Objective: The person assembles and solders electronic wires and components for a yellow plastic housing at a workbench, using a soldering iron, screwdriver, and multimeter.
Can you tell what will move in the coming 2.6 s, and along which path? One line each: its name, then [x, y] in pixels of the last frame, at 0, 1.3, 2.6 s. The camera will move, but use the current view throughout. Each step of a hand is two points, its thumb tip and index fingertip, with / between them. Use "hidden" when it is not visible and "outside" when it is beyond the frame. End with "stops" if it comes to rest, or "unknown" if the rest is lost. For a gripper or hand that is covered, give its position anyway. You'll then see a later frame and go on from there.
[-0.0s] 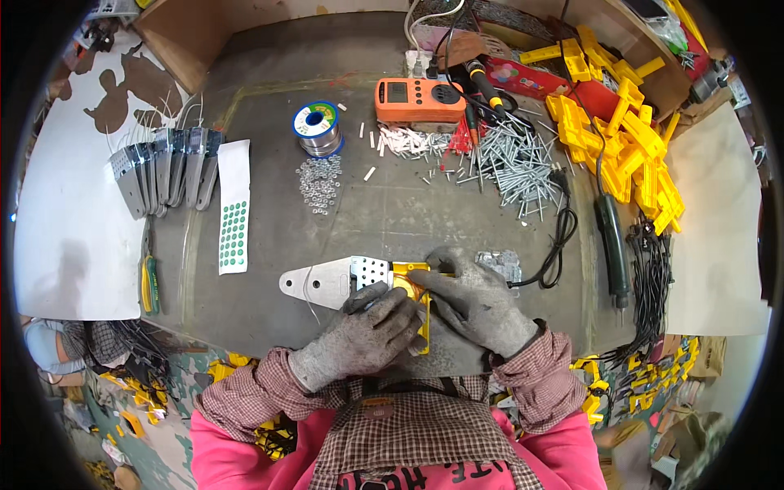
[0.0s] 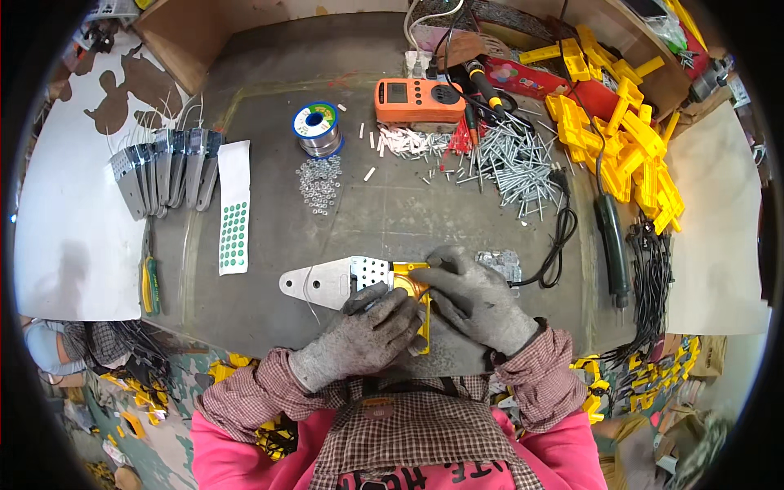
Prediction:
left hand: [405, 346]/[417, 319] [408, 355]/[423, 316] [419, 360]/[424, 322]
right hand: [440, 298]/[428, 277] [440, 299]/[414, 280] [476, 285]/[474, 257]

